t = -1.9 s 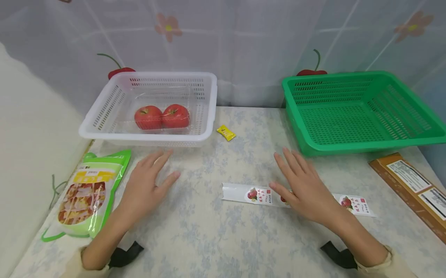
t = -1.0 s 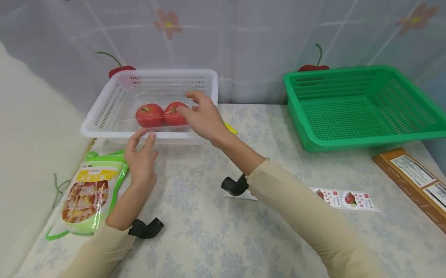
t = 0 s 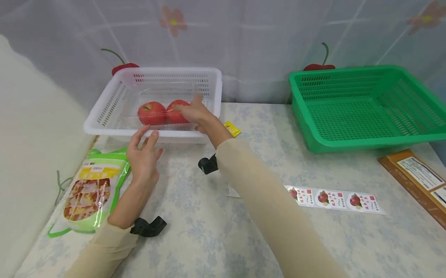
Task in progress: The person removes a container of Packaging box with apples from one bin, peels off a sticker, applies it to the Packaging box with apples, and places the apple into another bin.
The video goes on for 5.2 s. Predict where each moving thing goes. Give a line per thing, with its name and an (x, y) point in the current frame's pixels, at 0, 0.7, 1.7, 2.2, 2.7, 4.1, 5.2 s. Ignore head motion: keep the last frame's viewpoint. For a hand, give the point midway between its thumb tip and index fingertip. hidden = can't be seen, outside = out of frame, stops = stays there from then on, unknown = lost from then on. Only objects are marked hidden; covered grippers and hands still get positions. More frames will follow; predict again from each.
clear plastic box with two apples: (163, 107) (161, 106) (157, 105) (160, 92) (177, 95) (263, 144) (255, 150)
right hand: (190, 101) (188, 108) (179, 110) (190, 98) (224, 104) (312, 160) (298, 164)

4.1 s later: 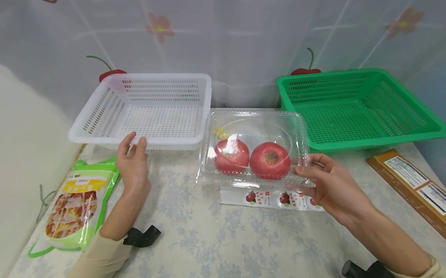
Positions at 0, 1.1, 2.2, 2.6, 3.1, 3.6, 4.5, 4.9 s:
clear plastic box with two apples: (253, 148) (246, 154) (249, 150) stops
left hand: (143, 135) (142, 134) (142, 137) (161, 153) (232, 203) stops
right hand: (303, 163) (289, 167) (300, 160) (287, 187) (251, 206) (250, 204) (251, 201) (255, 203)

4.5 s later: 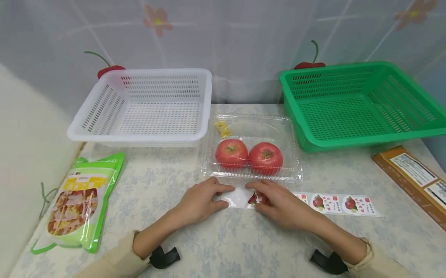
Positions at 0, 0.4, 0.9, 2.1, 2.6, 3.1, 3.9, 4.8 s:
apple label sticker: (255, 198) (255, 201) (258, 201) (277, 203) (282, 202) (263, 160) (251, 145) (248, 144)
white backing strip of stickers: (302, 201) (304, 203) (306, 205) (298, 209) (299, 212) (301, 211) (294, 209) (294, 209)
right hand: (252, 200) (257, 201) (260, 205) (277, 206) (285, 199) (271, 158) (257, 145) (254, 146)

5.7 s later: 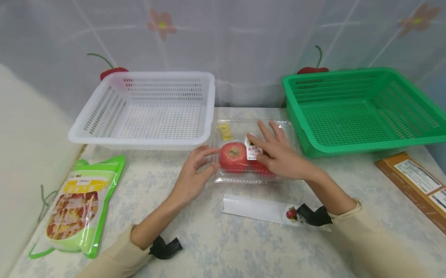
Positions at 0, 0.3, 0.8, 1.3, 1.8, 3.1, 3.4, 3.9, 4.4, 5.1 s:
right hand: (254, 145) (256, 146) (252, 144) (263, 143) (261, 149) (260, 155) (257, 150) (255, 153) (261, 155) (275, 143)

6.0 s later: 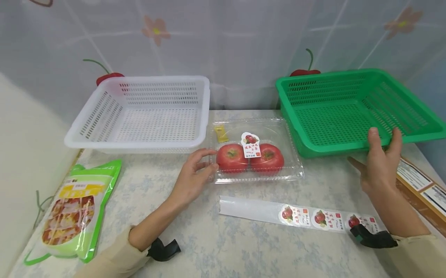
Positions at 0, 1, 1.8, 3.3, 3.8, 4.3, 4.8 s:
clear plastic box with two apples: (254, 151) (253, 152) (254, 167) (345, 84) (348, 100) (342, 107) (343, 107)
apple label sticker: (251, 145) (251, 145) (252, 161) (341, 70) (348, 91) (345, 101) (348, 105)
left hand: (220, 159) (220, 154) (215, 172) (301, 81) (324, 94) (329, 101) (326, 95)

